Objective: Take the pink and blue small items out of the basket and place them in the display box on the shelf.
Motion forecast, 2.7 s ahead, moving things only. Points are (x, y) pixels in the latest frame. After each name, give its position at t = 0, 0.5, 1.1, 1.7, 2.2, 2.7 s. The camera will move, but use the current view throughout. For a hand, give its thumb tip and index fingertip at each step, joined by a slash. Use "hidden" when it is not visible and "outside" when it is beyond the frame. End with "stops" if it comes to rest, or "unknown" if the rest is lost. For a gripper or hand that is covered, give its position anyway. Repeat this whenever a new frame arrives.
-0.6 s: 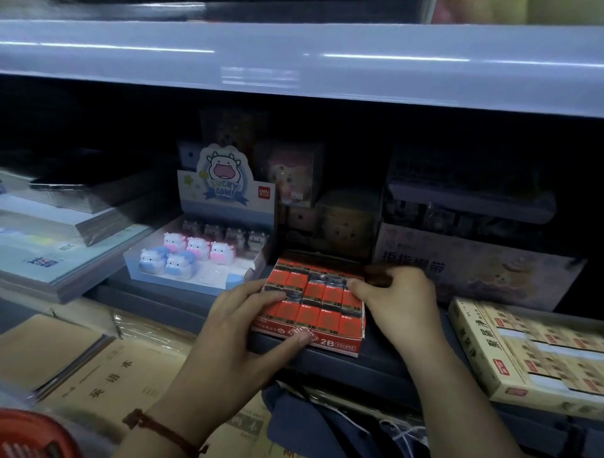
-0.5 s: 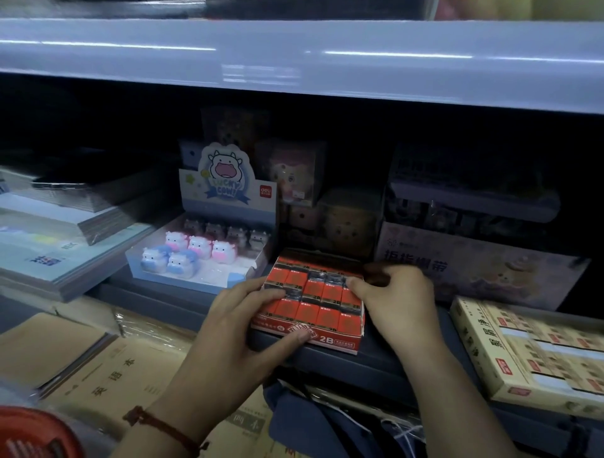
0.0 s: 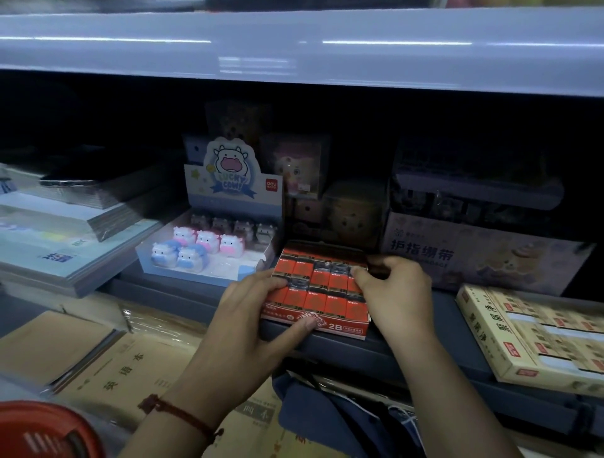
red box of 2B erasers: (319, 291) (319, 290) (320, 289) (316, 281) stops
left hand: (313, 327)/(292, 280) (315, 321)/(313, 276) (288, 325)/(282, 286) (287, 304)/(283, 277) (284, 290)/(283, 270) (289, 297)/(279, 266)
right hand: (357, 263)/(364, 255) (354, 264)/(361, 258) (362, 264)/(362, 254) (325, 325)/(334, 281) (333, 300)/(339, 268) (329, 302)/(340, 269)

